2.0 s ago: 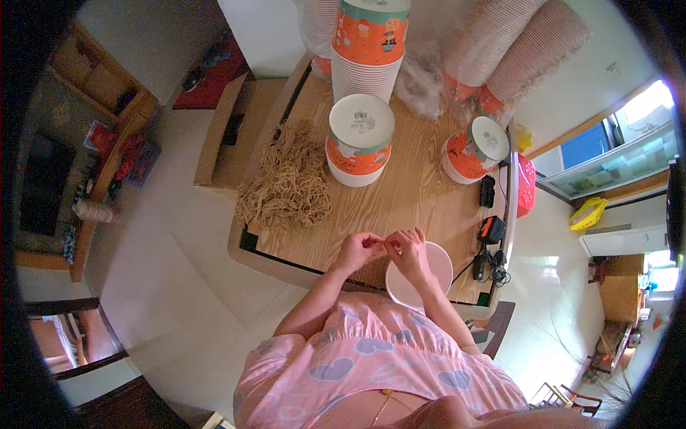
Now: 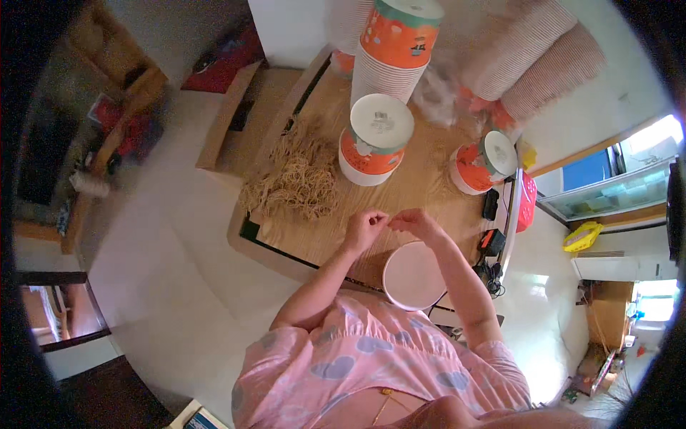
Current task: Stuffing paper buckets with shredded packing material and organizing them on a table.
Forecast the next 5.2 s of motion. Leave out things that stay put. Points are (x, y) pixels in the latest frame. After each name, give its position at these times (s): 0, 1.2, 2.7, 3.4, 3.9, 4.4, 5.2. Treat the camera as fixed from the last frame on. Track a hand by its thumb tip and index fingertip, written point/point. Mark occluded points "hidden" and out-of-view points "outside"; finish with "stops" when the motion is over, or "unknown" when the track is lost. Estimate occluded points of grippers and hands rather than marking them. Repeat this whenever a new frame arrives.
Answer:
orange printed paper bucket with white inside: (413, 275) (413, 277) (424, 270) (431, 266) (430, 252) (433, 240) (420, 236)
piece of brown twine: (389, 221) hidden (386, 248) (384, 246) hidden hidden hidden
left hand: (385, 221)/(383, 218) (395, 240)/(392, 239) (372, 248)/(371, 247) (371, 254)/(372, 251) (391, 285)/(392, 279) (388, 262)/(386, 259) (394, 259)/(391, 257)
right hand: (392, 227)/(390, 227) (403, 243)/(403, 247) (411, 254)/(405, 251) (415, 271)/(411, 260) (406, 285)/(408, 274) (405, 267)/(408, 257) (379, 272)/(378, 264)

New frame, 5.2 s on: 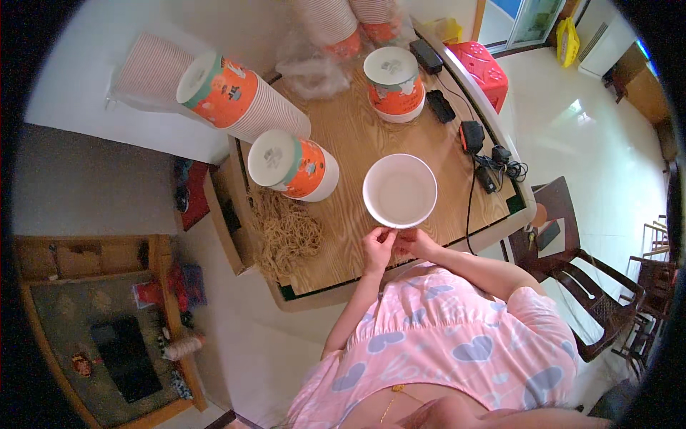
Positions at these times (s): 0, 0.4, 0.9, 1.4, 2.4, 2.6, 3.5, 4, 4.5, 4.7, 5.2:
orange printed paper bucket with white inside: (400, 193) (397, 189) (395, 191) (384, 229) (380, 229) stops
piece of brown twine: hidden hidden (388, 264) (394, 274) (383, 254) (385, 238) (384, 216) (386, 214) (385, 200) stops
left hand: (392, 231)/(391, 231) (388, 227)/(387, 230) (368, 205)/(355, 196) (354, 242)/(342, 230) (381, 239)/(380, 239) (381, 238)/(381, 239) (384, 214)/(384, 211) (385, 214)/(384, 213) (379, 204)/(378, 205) stops
right hand: (395, 248)/(389, 242) (398, 237)/(397, 237) (410, 277)/(409, 277) (484, 232)/(481, 233) (401, 225)/(397, 217) (398, 235)/(394, 226) (394, 213)/(392, 205) (395, 212)/(397, 209) (398, 201)/(394, 192) stops

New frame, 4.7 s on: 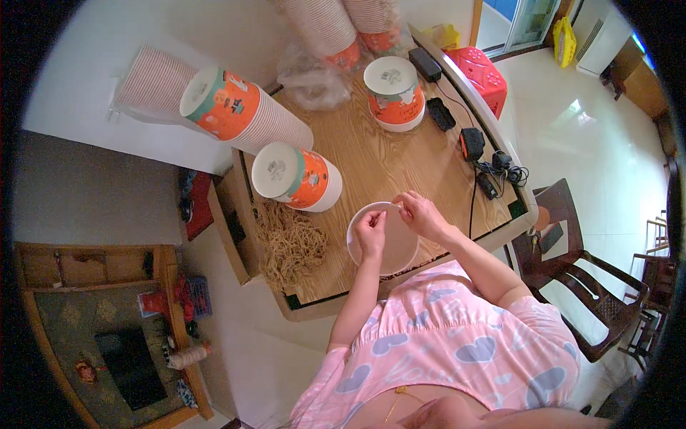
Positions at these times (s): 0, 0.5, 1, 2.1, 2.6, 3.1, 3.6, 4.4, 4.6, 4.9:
orange printed paper bucket with white inside: (384, 239) (384, 240) (381, 239) (419, 244) (420, 247) (420, 243) (416, 243) stops
left hand: (384, 213)/(383, 214) (386, 211)/(386, 211) (385, 211)/(385, 212) (384, 228)/(384, 226) (395, 219)/(394, 213) (395, 216)/(392, 214) (384, 213)/(388, 212) stops
right hand: (404, 211)/(399, 203) (405, 210)/(398, 203) (391, 203)/(389, 207) (389, 202)/(391, 201) (395, 207)/(396, 206) (394, 207)/(396, 205) (392, 211)/(393, 209) (395, 221)/(386, 216) (397, 221)/(386, 216) (398, 217)/(390, 210)

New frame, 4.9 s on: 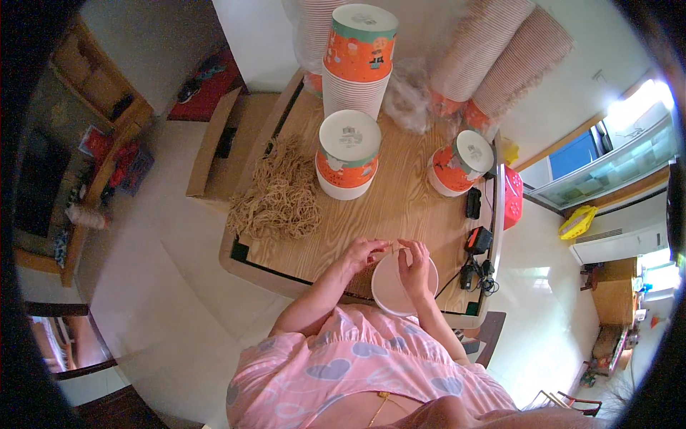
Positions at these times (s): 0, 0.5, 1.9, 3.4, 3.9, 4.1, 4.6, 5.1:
piece of brown twine: (393, 246) (384, 246) (384, 243) (382, 245) (407, 268) (401, 247) (396, 245) (393, 241)
left hand: (385, 243)/(388, 243) (374, 242)/(372, 240) (379, 245)/(378, 241) (374, 247)/(373, 245) (384, 238)/(387, 233) (391, 250)/(392, 242) (387, 255)/(390, 248) (391, 241)/(389, 238)
right hand: (402, 252)/(402, 243) (393, 248)/(395, 241) (389, 245)/(390, 245) (391, 243)/(394, 242) (396, 243)/(399, 241) (404, 234)/(406, 235) (405, 228)/(409, 227) (398, 232)/(398, 234)

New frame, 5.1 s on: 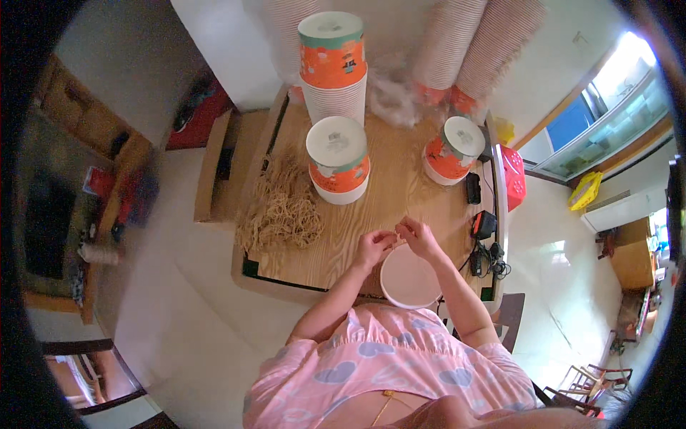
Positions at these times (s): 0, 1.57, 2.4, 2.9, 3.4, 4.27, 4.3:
left hand: (395, 238)/(394, 235) (389, 257)/(386, 252) (398, 262)/(394, 258) (396, 255)/(395, 254) (392, 257)/(392, 254) (391, 264)/(389, 250) (385, 262)/(385, 249)
right hand: (401, 228)/(402, 230) (416, 233)/(415, 227) (405, 243)/(405, 241) stops

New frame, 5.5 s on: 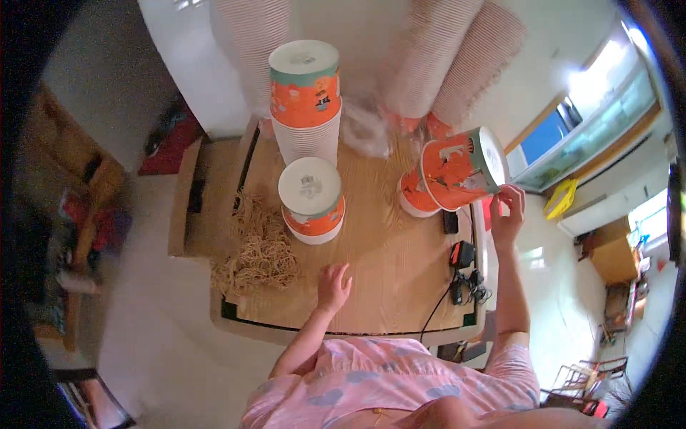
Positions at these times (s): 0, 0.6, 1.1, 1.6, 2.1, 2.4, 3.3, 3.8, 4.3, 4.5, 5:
orange printed paper bucket with white inside: (463, 168) (445, 166) (436, 173) stops
left hand: (350, 279)/(345, 264) (349, 284)/(345, 269) (349, 283)/(345, 268) (348, 283)/(345, 268) (348, 282)/(344, 267) (349, 282)/(345, 267) (300, 234)/(293, 229) (282, 217)/(282, 219) (277, 215)/(278, 218) (279, 218)/(279, 223) (273, 209)/(273, 211)
right hand: (497, 198)/(502, 188) (473, 182)/(473, 173) (462, 190)/(460, 181) (454, 196)/(454, 186) (455, 195)/(454, 185) (449, 202)/(453, 187) (377, 208)/(376, 205) (342, 204)/(343, 207) (339, 205)/(342, 210) (340, 209)/(342, 214) (341, 197)/(340, 202)

